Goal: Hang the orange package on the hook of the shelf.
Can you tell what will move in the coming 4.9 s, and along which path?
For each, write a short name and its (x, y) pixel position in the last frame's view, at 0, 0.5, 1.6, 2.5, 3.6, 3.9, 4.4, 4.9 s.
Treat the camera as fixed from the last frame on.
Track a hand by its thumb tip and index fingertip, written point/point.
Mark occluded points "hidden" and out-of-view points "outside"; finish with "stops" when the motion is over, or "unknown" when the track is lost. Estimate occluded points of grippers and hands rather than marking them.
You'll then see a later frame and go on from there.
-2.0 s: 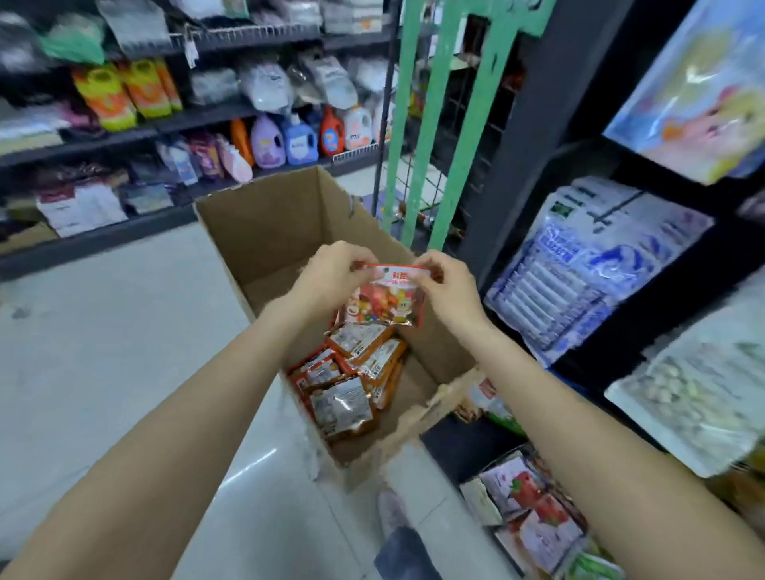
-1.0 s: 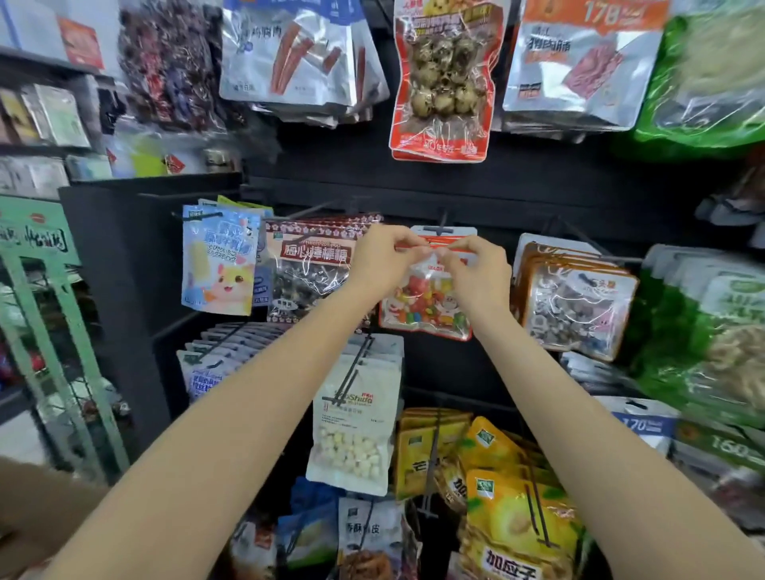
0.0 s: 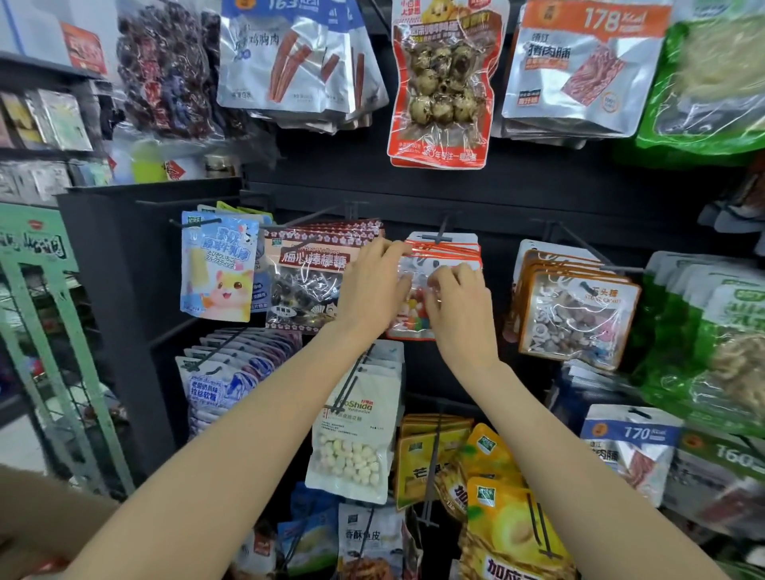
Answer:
red colorful candy packet: hidden hidden outside outside (435, 301) (435, 301) (432, 301) (428, 294)
left hand: (411, 271)/(409, 244) (124, 400)/(134, 394) outside outside (425, 253)/(416, 251) (422, 255)/(415, 252) (421, 265)/(414, 257) (409, 278)/(403, 239)
right hand: (430, 292)/(432, 281) (148, 399)/(149, 409) outside (34, 462)/(39, 416) (442, 257)/(448, 272) (446, 255)/(448, 259) (446, 274)/(455, 253) (450, 288)/(456, 252)

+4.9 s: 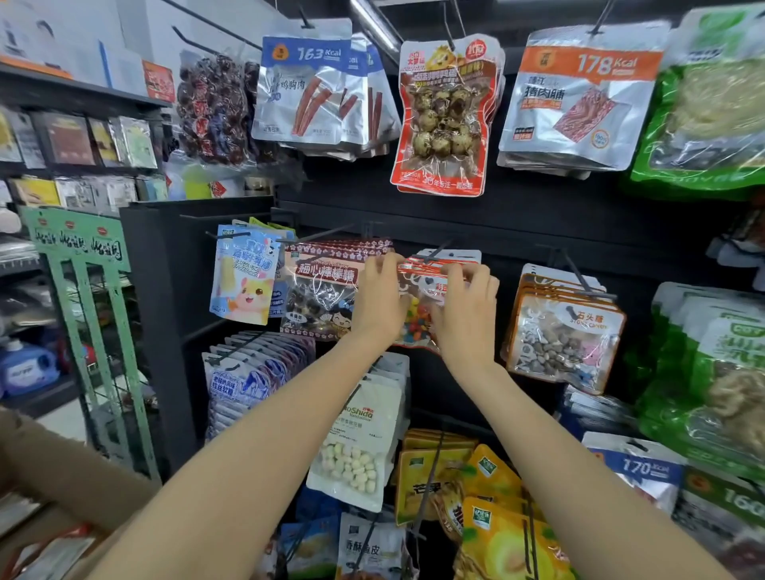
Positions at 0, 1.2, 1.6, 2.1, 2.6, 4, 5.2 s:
red colorful candy packet: outside outside outside outside (36, 429) (427, 316) hidden
left hand: (405, 293)/(402, 257) outside outside outside outside/(38, 431) (412, 277)/(406, 286) outside
right hand: (441, 304)/(448, 272) (30, 550)/(39, 536) outside/(44, 561) outside/(1, 539) (68, 442)/(70, 443) (442, 282)/(448, 302) (23, 506)/(32, 508)

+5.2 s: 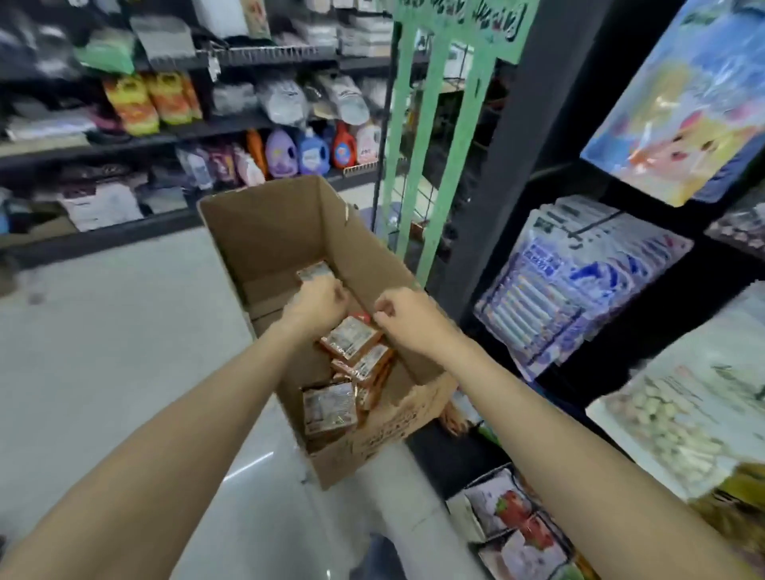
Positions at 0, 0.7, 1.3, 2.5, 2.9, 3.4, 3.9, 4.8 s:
red colorful candy packet: (332, 317) (332, 317) (335, 288) outside outside outside outside outside
left hand: (341, 300)/(343, 305) (323, 325)/(323, 332) (320, 287)/(320, 283) outside outside outside (702, 300)/(683, 309) (316, 386)/(305, 383)
right hand: (378, 311)/(378, 313) (338, 342)/(354, 313) (344, 276)/(334, 298) unknown

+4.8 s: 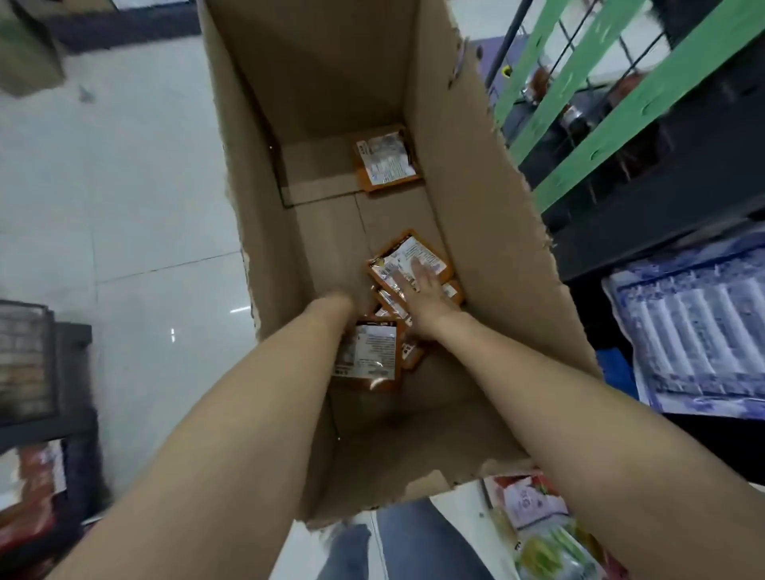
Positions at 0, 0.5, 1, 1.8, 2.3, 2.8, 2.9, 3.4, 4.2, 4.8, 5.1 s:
orange stone candy packet: (368, 353) (364, 285) (555, 331) hidden hidden hidden hidden hidden hidden hidden hidden
orange stone candy packet: (409, 263) (409, 263) (409, 263) (409, 263) (409, 263) (409, 263) (409, 263) (409, 263) (409, 263) (397, 257) (380, 246)
left hand: (353, 327)/(342, 313) (339, 251)/(332, 250) (448, 309)/(446, 316) unknown
right hand: (413, 328)/(395, 265) (386, 320)/(389, 248) outside/(718, 450) unknown

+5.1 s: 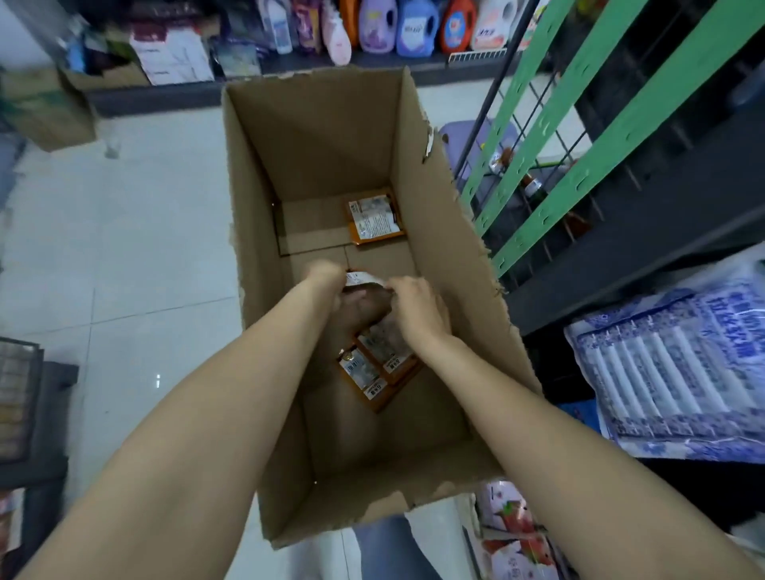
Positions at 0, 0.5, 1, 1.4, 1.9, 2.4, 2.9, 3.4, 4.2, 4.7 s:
orange stone candy packet: (362, 291) (528, 512) hidden hidden hidden hidden hidden hidden hidden hidden
orange stone candy packet: (388, 343) (388, 343) (388, 343) (388, 343) (388, 343) (388, 343) (388, 343) (388, 343) (385, 329) (388, 295)
left hand: (330, 276)/(344, 280) (629, 487)/(599, 452) unknown
right hand: (396, 288)/(386, 279) (585, 494)/(620, 557) unknown

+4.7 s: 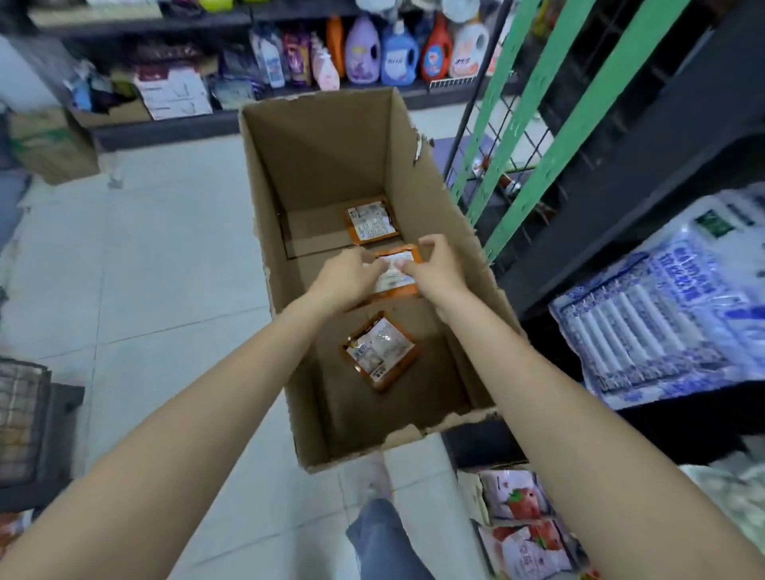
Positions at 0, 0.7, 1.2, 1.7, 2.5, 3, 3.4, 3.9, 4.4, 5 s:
orange stone candy packet: (380, 349) (380, 349) (380, 349) (380, 349) (380, 349) (380, 349) (380, 349) (381, 346) (401, 283) hidden

